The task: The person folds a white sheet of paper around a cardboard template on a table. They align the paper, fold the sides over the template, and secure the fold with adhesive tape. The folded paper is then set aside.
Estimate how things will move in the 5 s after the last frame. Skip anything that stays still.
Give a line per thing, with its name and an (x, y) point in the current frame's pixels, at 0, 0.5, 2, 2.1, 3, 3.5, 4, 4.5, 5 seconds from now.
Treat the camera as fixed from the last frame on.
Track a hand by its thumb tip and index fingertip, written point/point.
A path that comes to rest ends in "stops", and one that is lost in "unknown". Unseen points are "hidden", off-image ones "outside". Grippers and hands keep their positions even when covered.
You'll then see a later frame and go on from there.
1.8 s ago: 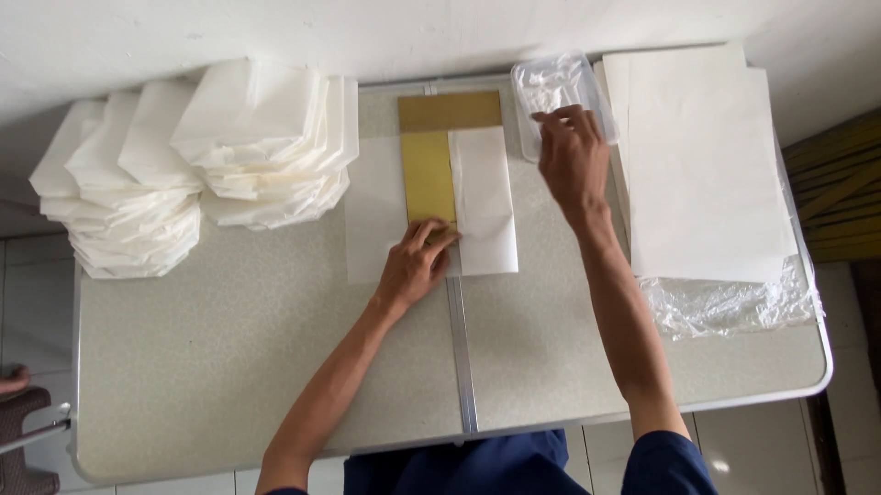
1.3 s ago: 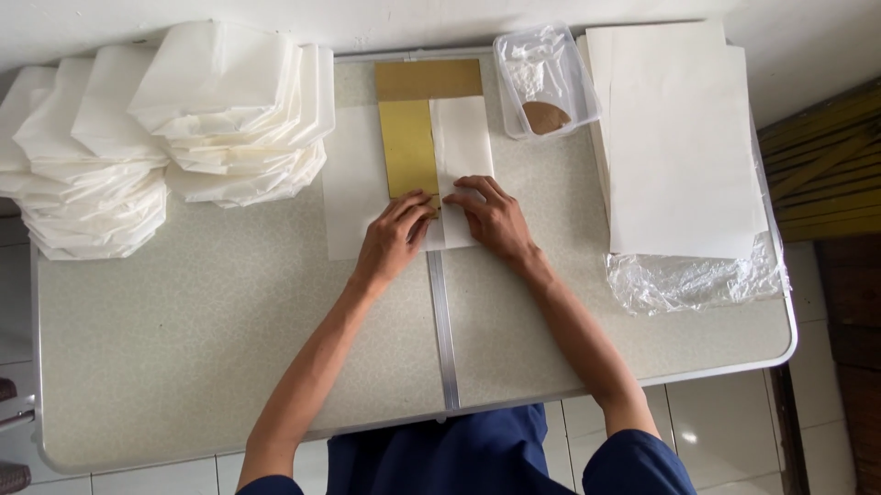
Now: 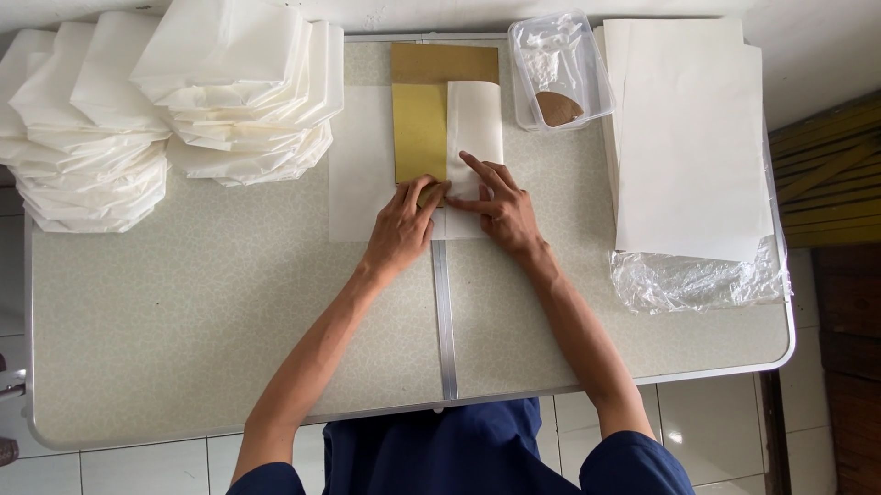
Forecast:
right hand: (484, 185)/(447, 202) (496, 182)/(455, 186) (559, 116)/(537, 108) (575, 86)/(555, 81) (470, 188)/(465, 183) (483, 196)/(455, 209) (481, 202)/(453, 217) (501, 203)/(474, 218) (568, 94)/(539, 78)

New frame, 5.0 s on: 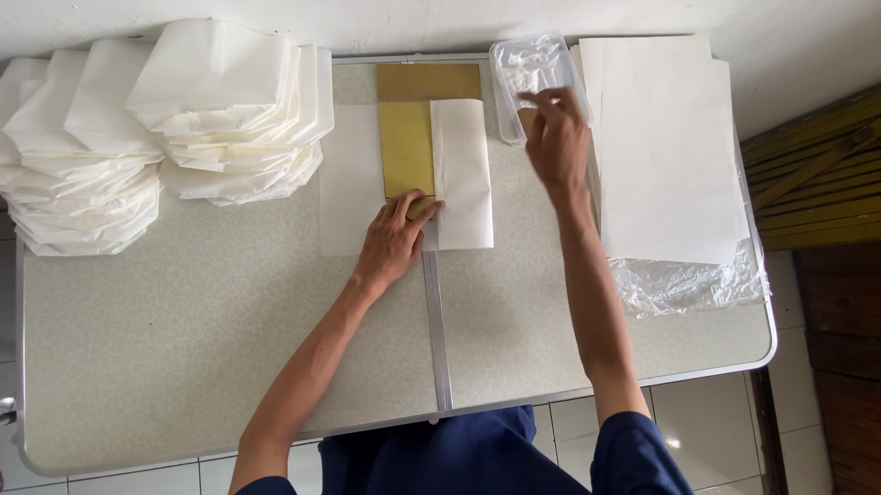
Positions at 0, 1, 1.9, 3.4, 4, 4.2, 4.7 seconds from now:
right hand: (549, 107)/(521, 93) (475, 204)/(447, 217) (473, 217)/(440, 237) (493, 172)/(488, 151) (551, 92)/(530, 85) (529, 104)/(508, 97) (464, 213)/(445, 219)

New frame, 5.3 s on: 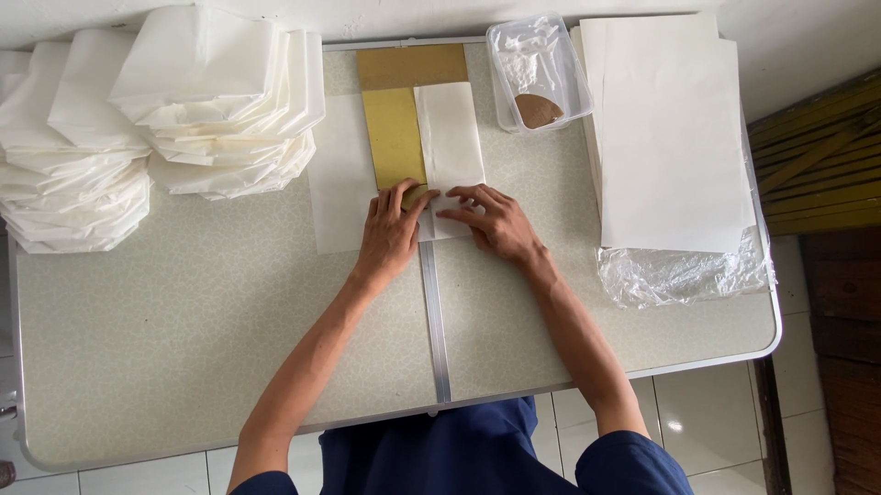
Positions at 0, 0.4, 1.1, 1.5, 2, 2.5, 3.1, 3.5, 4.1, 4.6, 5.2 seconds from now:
white paper sheet: (436, 161) (437, 159) (437, 158) (437, 159) (434, 160) (446, 179) (452, 195) (448, 196) (445, 197) (443, 194) (441, 190)
yellow-brown cardboard template: (402, 114) (401, 113) (403, 113) (402, 113) (399, 115) (418, 130) (419, 146) (416, 147) (412, 147) (425, 98) (420, 96)
left hand: (410, 219)/(436, 194) (412, 219)/(435, 195) (411, 216)/(434, 194) (412, 218)/(434, 194) (413, 219)/(432, 194) (417, 231)/(441, 216) (375, 190)/(344, 159) (373, 197)/(337, 171) (367, 199)/(333, 136) (423, 194)/(410, 130) (433, 190)/(427, 128)
right hand: (467, 209)/(442, 215) (467, 210)/(438, 230) (465, 227)/(432, 208) (466, 227)/(446, 243) (463, 219)/(436, 237) (496, 188)/(467, 177) (474, 188)/(461, 160) (468, 195)/(469, 154) (462, 195)/(470, 148) (461, 196)/(477, 145) (449, 190)/(463, 117)

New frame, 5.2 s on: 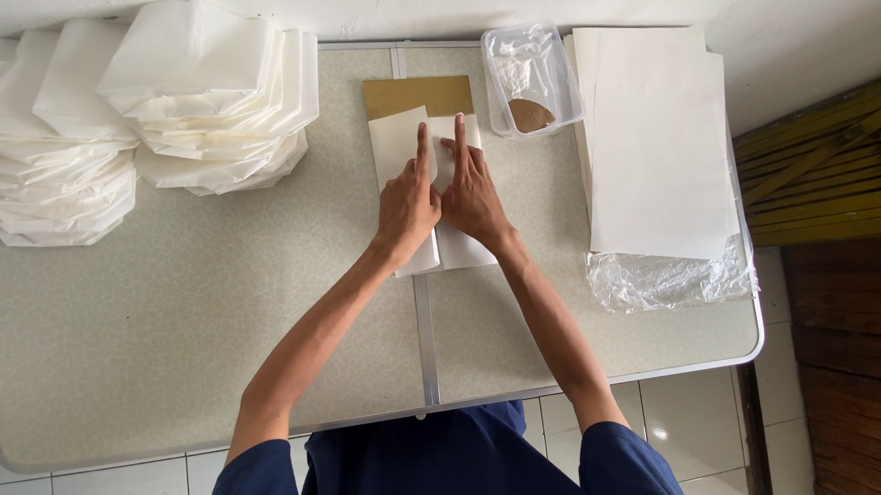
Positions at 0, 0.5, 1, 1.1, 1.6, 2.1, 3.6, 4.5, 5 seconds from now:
white paper sheet: (436, 190) (437, 193) (426, 199) (425, 195) (425, 200) stops
left hand: (428, 190)/(424, 127) (428, 196)/(420, 124) (393, 141)/(401, 116) (382, 125)/(377, 101) (404, 133)/(400, 127) (416, 132)/(411, 120) (409, 131)/(401, 97) (407, 127)/(404, 100) (410, 130)/(407, 104)
right hand: (444, 190)/(459, 118) (427, 145)/(458, 87) (440, 132)/(458, 78) (440, 132)/(461, 80) (433, 145)/(449, 91) (421, 144)/(437, 100) (427, 142)/(442, 97) (421, 143)/(436, 102) (417, 142)/(445, 94)

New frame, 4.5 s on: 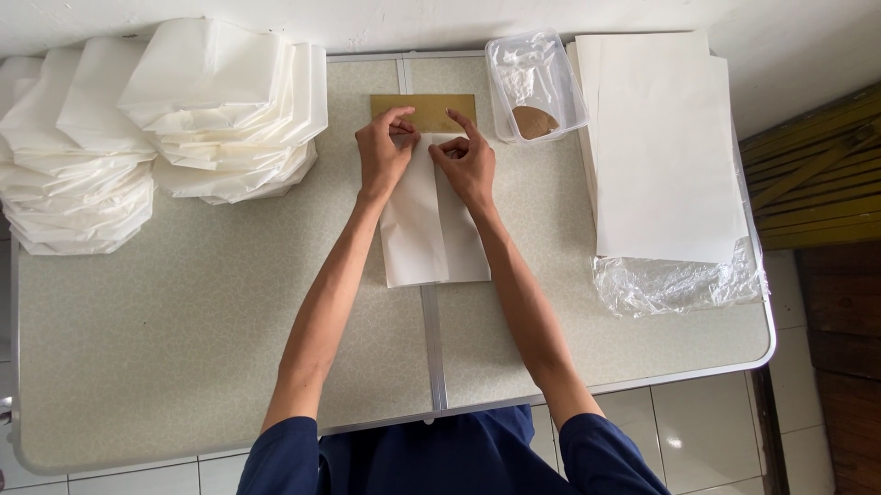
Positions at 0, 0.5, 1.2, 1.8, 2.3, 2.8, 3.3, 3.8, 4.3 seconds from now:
left hand: (417, 136)/(415, 109) (421, 138)/(418, 113) (422, 143)/(415, 113) (421, 162)/(424, 132) (423, 225)/(413, 180) (426, 241)/(412, 195) (441, 231)/(429, 191) (450, 232)/(425, 174) (456, 250)/(417, 173)
right hand: (432, 151)/(446, 111) (427, 150)/(455, 102) (428, 150)/(452, 104) (427, 149)/(452, 106) (427, 147)/(454, 105) (428, 148)/(451, 105) (427, 141)/(449, 96) (419, 166)/(434, 100) (418, 169)/(453, 82)

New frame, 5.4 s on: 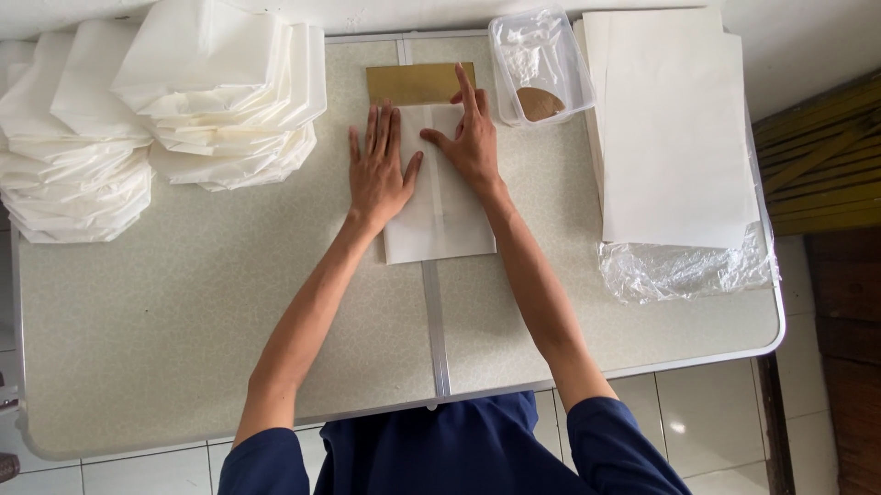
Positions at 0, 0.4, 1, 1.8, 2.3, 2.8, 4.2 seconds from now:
white paper sheet: (432, 182) (432, 180) (433, 181) (430, 179) (430, 179) (427, 177) (422, 166)
yellow-brown cardboard template: (420, 84) (419, 84) (418, 84) (413, 82) (414, 82) (403, 78) (409, 70)
left hand: (423, 153)/(396, 110) (427, 159)/(389, 111) (416, 206)/(379, 162) (388, 292)/(398, 258) (403, 176)/(415, 169) (444, 146)/(462, 118) (414, 189)/(414, 153)
right hand: (419, 132)/(461, 67) (418, 132)/(463, 67) (419, 132)/(467, 66) (417, 131)/(467, 60) (422, 123)/(457, 62) (470, 129)/(463, 82) (442, 256)/(424, 183)

